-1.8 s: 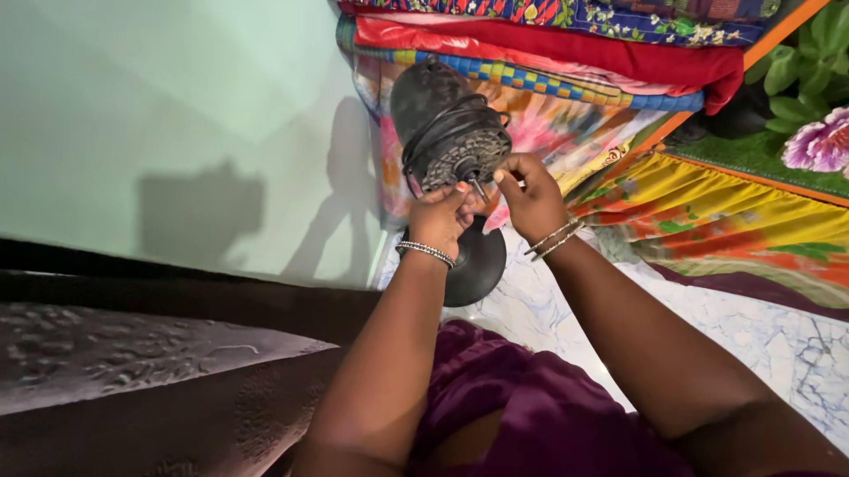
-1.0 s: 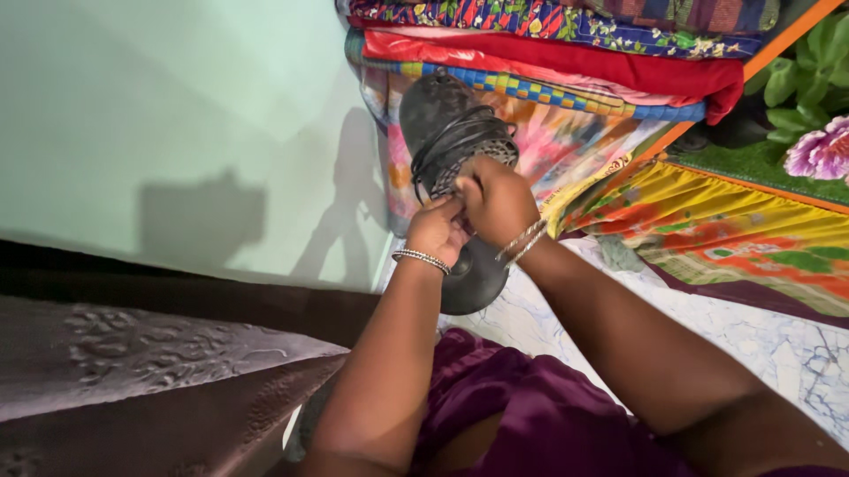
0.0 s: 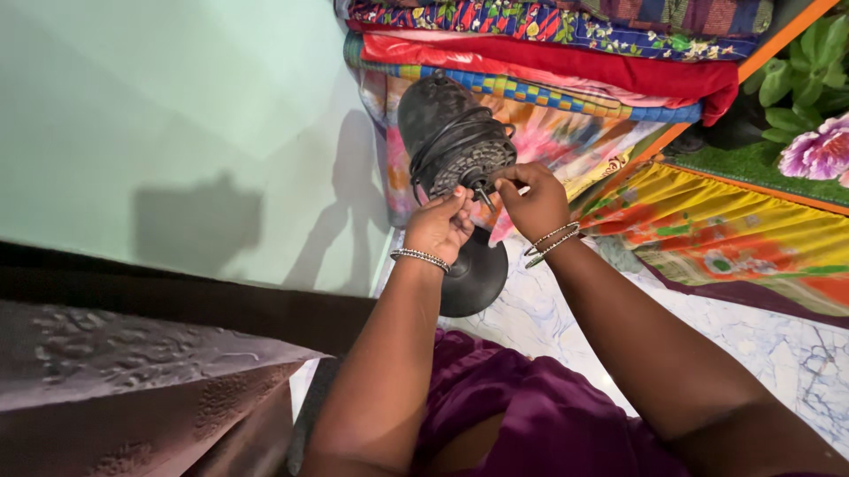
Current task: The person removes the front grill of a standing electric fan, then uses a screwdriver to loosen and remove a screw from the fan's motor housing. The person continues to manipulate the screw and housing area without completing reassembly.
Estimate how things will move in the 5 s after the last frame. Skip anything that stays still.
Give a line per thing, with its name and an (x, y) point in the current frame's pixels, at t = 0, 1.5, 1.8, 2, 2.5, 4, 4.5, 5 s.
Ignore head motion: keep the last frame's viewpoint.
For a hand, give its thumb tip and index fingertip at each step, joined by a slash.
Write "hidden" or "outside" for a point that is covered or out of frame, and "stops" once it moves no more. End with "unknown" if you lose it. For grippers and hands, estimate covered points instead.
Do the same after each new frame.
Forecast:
small metal screw: (495, 187) hidden (495, 192) (478, 196) (488, 193) (484, 205) (486, 207) (497, 201)
left hand: (460, 189)/(463, 193) (468, 198)/(468, 203) (464, 197)/(466, 202) (465, 195)/(465, 203) (461, 202)/(462, 206) (486, 209)/(485, 217) (494, 217)/(492, 217) (488, 212)/(489, 214)
right hand: (499, 184)/(497, 175) (479, 200)/(487, 197) (498, 187)/(503, 188) (484, 197)/(488, 193) (493, 194)/(491, 185) (489, 199)/(489, 198) (493, 202)/(493, 202) (503, 193)/(506, 186)

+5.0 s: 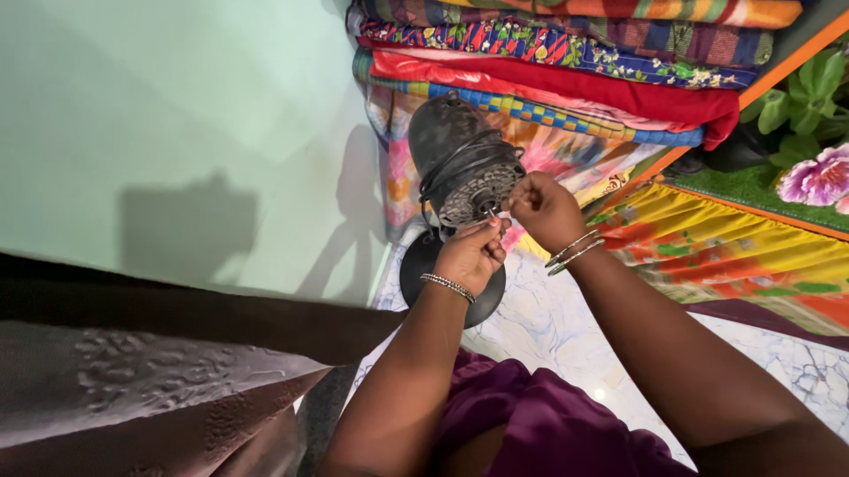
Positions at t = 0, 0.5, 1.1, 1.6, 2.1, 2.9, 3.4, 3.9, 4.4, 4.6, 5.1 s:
small metal screw: (504, 209) hidden hidden (502, 201) (490, 215) hidden hidden (489, 249) (488, 211) stops
left hand: (495, 220)/(495, 222) (498, 219)/(494, 220) (497, 224)/(493, 221) (503, 215)/(500, 217) (466, 210)/(479, 213) (441, 198)/(487, 210) (414, 208)/(480, 215) (449, 214)/(466, 222) (476, 207)/(475, 212) (475, 202)/(474, 211) (475, 196)/(476, 207)
right hand: (510, 202)/(512, 195) (503, 215)/(496, 205) (497, 205)/(499, 199) (507, 197)/(507, 197) (493, 219)/(491, 217) (499, 215)/(495, 205) (485, 281)/(474, 245) (497, 251)/(488, 248) (496, 217)/(498, 227) (491, 219)/(494, 225) (486, 216)/(482, 215)

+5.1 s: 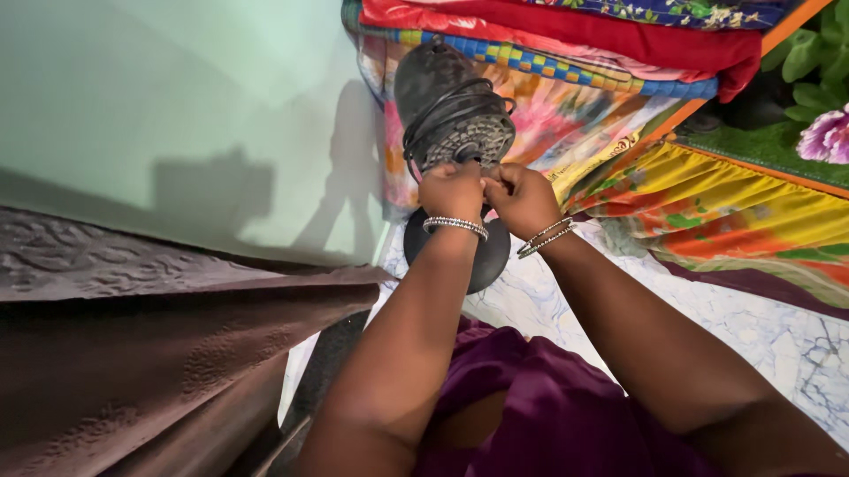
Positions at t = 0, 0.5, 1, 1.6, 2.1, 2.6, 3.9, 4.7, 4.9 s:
small metal screw: (482, 179) (480, 178) hidden hidden hidden (481, 170) (487, 174) (504, 171) (489, 174)
left hand: (471, 162)/(473, 174) (453, 177)/(458, 182) (457, 170)/(453, 179) (458, 172)/(455, 177) (478, 163)/(475, 181) (486, 172)/(489, 183) (476, 179)/(486, 187) (462, 188)/(468, 194) (475, 181)/(482, 192)
right hand: (482, 183)/(479, 182) (486, 181)/(480, 185) (477, 174)/(477, 163) (474, 162)/(485, 156) (490, 161)/(497, 166) (487, 170)/(486, 180) (492, 165)/(492, 174) (508, 171)/(503, 167) (494, 171)/(498, 179)

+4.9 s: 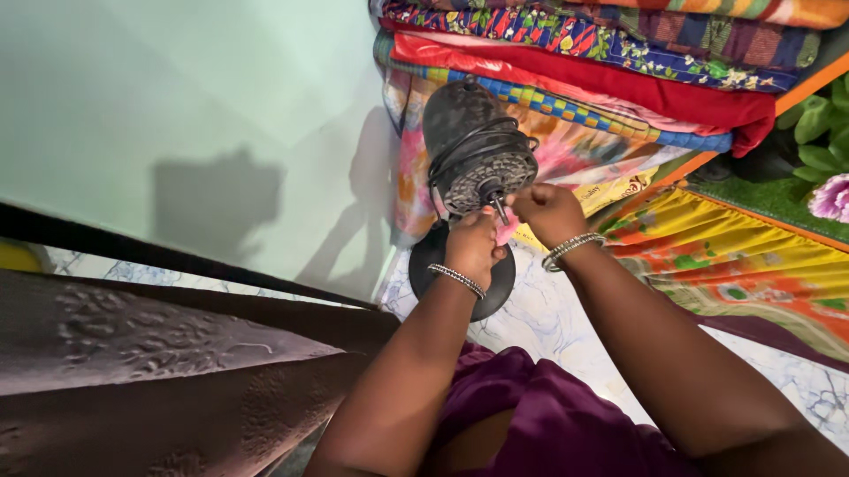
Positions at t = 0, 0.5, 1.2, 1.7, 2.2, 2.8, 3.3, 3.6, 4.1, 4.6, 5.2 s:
left hand: (490, 207)/(497, 218) (506, 209)/(514, 218) (501, 212)/(512, 225) (503, 212)/(512, 229) (515, 216)/(513, 225) (517, 219)/(516, 229) (512, 220)/(517, 227) (505, 219)/(520, 227) stops
right hand: (510, 200)/(513, 207) (505, 192)/(511, 204) (503, 201)/(502, 219) (504, 198)/(504, 212) (513, 202)/(512, 213) (506, 200)/(512, 213) (509, 207)/(512, 223) (518, 209)/(515, 226) (511, 194)/(509, 209) (506, 206)/(501, 214) (520, 205)/(512, 223)

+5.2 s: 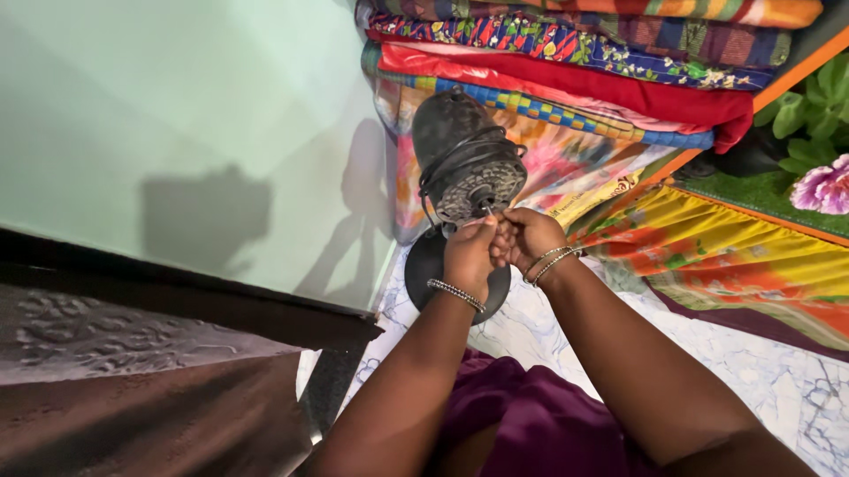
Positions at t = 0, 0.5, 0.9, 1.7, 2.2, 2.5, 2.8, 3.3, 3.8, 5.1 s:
right hand: (510, 210)/(502, 228) (497, 199)/(502, 209) (501, 206)/(495, 212) (500, 198)/(501, 220) (492, 193)/(494, 198) (496, 198)/(498, 202) (498, 205)/(498, 212) (501, 207)/(498, 217) (499, 203)/(503, 221) (512, 202)/(507, 210)

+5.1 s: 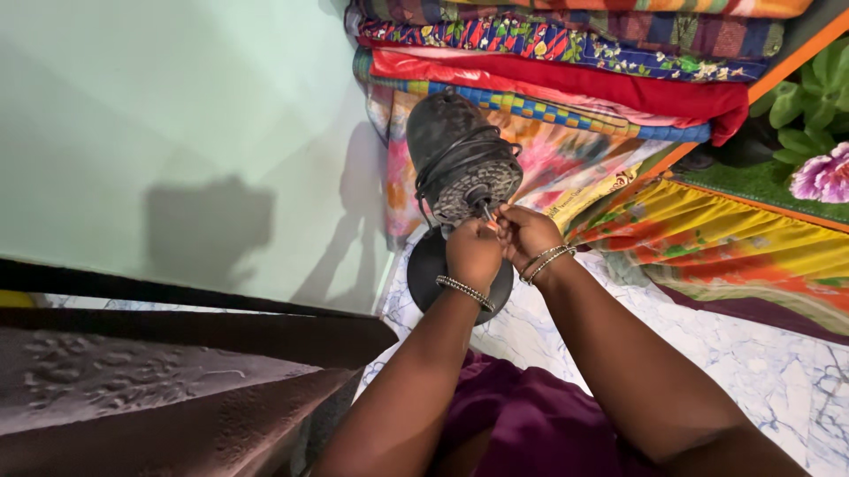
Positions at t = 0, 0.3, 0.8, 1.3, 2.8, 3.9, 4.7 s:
small metal screw: (491, 213) (489, 213) (486, 212) (488, 215) (476, 230) (457, 227) (460, 224)
left hand: (491, 225)/(499, 232) (494, 226)/(501, 233) (494, 219)/(500, 234) (492, 225)/(494, 235) (448, 218)/(476, 224) (448, 223)/(457, 215) (454, 220)/(461, 216)
right hand: (505, 204)/(501, 212) (493, 201)/(495, 217) (490, 206)/(493, 218) (490, 207)/(491, 218) (478, 234)/(483, 229) (466, 245)/(463, 229) (481, 234)/(462, 218)

